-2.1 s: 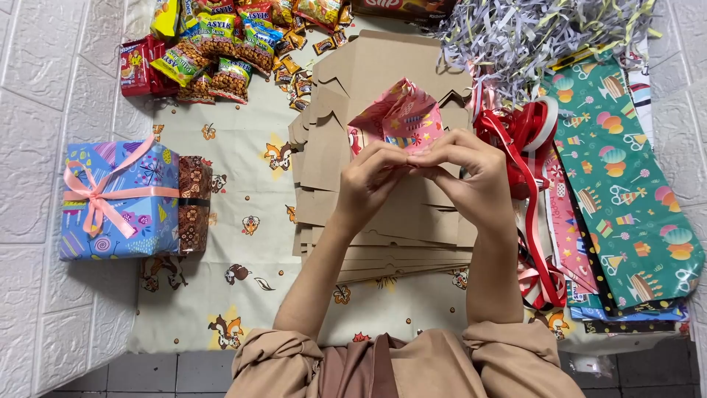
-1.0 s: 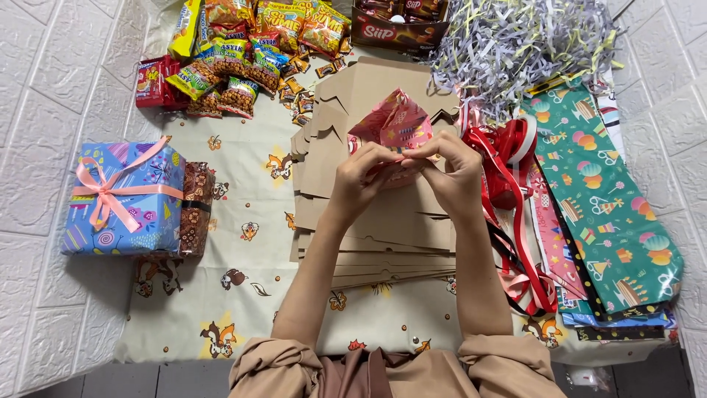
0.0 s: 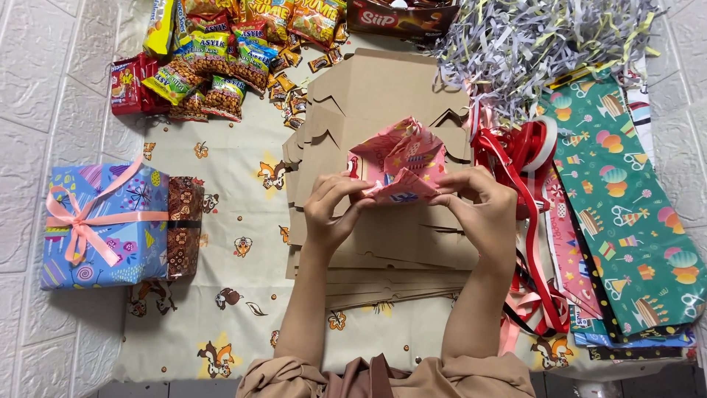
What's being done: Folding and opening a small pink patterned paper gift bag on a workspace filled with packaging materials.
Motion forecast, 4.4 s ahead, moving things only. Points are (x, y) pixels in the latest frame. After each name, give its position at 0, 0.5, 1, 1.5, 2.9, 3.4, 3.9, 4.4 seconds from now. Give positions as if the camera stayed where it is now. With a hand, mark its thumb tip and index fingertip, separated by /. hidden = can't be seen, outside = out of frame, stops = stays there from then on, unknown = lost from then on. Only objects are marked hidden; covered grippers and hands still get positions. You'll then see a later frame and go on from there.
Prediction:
pink patterned gift package: (398, 164) (396, 160) (394, 161) (392, 167) (386, 178) (386, 180) (387, 178) (385, 185)
left hand: (376, 198)/(371, 187) (364, 199)/(359, 185) (370, 190)/(369, 184) (385, 202)/(376, 179) (393, 211)/(391, 207) (392, 213)/(388, 209) (396, 219)/(392, 214) (392, 208)/(390, 201)
right hand: (426, 198)/(435, 181) (428, 189)/(435, 179) (420, 197)/(428, 187) (419, 193)/(425, 200) (402, 209)/(403, 198) (402, 213)/(399, 203) (398, 216)/(399, 207) (398, 208)/(399, 207)

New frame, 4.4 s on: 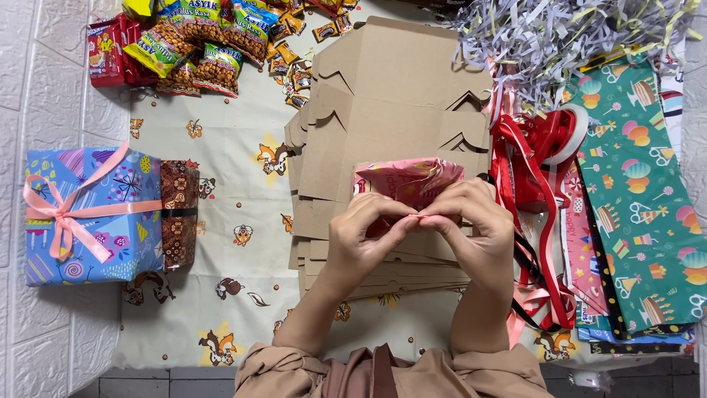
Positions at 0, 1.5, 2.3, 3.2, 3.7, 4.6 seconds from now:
left hand: (416, 217)/(415, 210) (402, 211)/(385, 158) (399, 196)/(388, 168) (391, 201)/(396, 188) (399, 200)/(404, 203) (402, 197)/(403, 204)
right hand: (422, 217)/(423, 216) (421, 185)/(440, 194) (447, 198)/(464, 153) (437, 175)/(433, 187) (438, 174)/(432, 183) (456, 185)/(467, 145)

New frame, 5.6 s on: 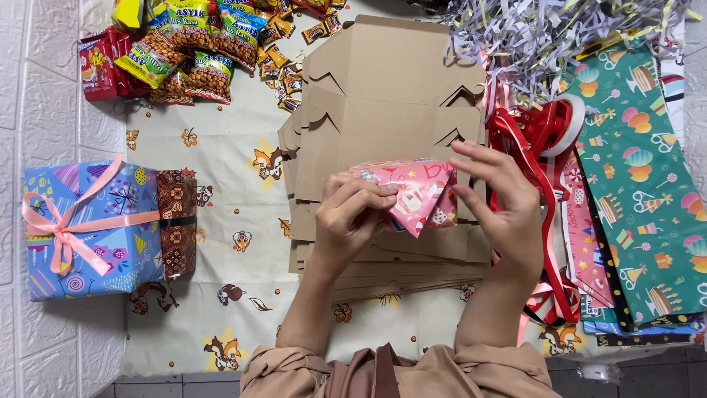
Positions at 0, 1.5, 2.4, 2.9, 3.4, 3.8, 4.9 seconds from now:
pink patterned gift package: (405, 196) (407, 196) (406, 194) (407, 194) (405, 196) (394, 183) (396, 183)
left hand: (392, 198)/(390, 207) (381, 196)/(387, 219) (372, 192)/(377, 212) (367, 192)/(377, 211) (363, 190)/(375, 208) (355, 174)/(369, 200) (401, 207)/(409, 213)
right hand: (452, 185)/(453, 161) (415, 221)/(418, 228) (407, 241)/(400, 219) (395, 243)/(388, 214) (425, 255)/(410, 227) (406, 213)/(405, 212) (413, 210)/(412, 213)

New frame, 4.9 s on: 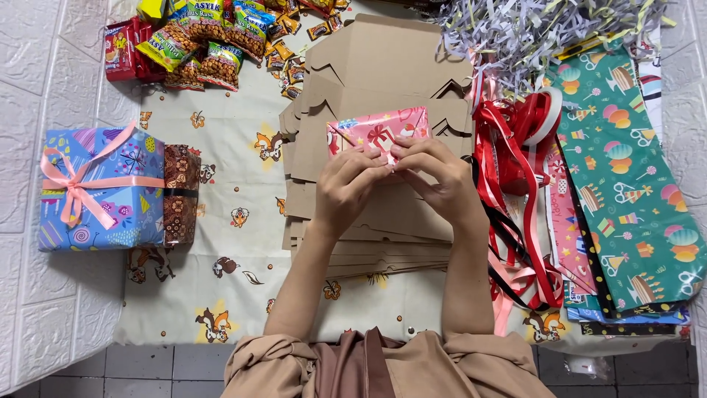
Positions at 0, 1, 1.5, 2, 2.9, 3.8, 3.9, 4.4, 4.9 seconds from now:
right hand: (394, 168)/(392, 169) (391, 167)/(390, 165) (394, 167)/(391, 165) (394, 159)/(388, 160) (401, 167)/(397, 171) (401, 176)/(394, 173) (398, 178)/(392, 174) (565, 139)/(556, 134) (535, 167)/(541, 164)

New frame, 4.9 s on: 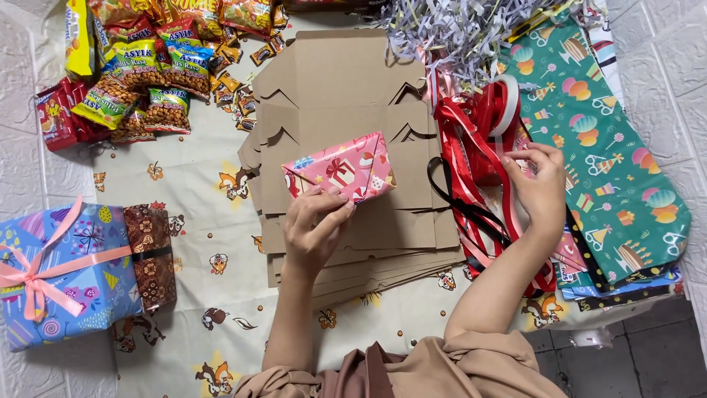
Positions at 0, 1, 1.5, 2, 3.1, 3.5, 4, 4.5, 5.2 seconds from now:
piece of clear tape: hidden hidden hidden (500, 182) (475, 194) (354, 216) (348, 203) (344, 201) (341, 198)
left hand: (348, 204)/(352, 209) (349, 202)/(348, 207) (348, 203)/(352, 207) (348, 203)/(352, 210) (345, 207)/(346, 210) (343, 203)/(347, 210) (346, 203)/(344, 204) (348, 203)/(333, 206) (345, 202)/(332, 205)
right hand: (503, 161)/(509, 156) (519, 155)/(518, 153) (503, 146)/(505, 151) (501, 178)/(507, 183) (486, 189)/(483, 197) (358, 220)/(356, 224) (352, 201)/(354, 199) (348, 199)/(352, 196) (345, 195)/(345, 184)

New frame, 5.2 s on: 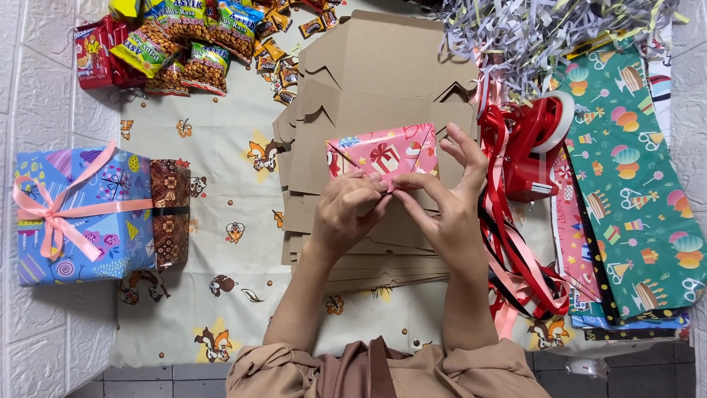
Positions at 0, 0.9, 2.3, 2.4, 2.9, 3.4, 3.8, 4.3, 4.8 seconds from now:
pink patterned gift package: (382, 159) (382, 158) (387, 183) (381, 197) (394, 213) (399, 229) (404, 208) (403, 188) (404, 202)
left hand: (392, 194)/(380, 195) (390, 193)/(378, 191) (313, 191)/(334, 159) (306, 180)/(333, 161) (274, 208)/(315, 222) (372, 247)/(350, 204) (382, 224)/(368, 186) (384, 217)/(377, 222) (393, 228)/(411, 229)
right hand: (394, 187)/(399, 176) (399, 193)/(393, 176) (454, 174)/(434, 140) (468, 181)/(424, 150) (399, 251)/(456, 173) (423, 254)/(479, 184) (422, 228)/(453, 177) (428, 223)/(434, 228) (452, 220)/(438, 211)

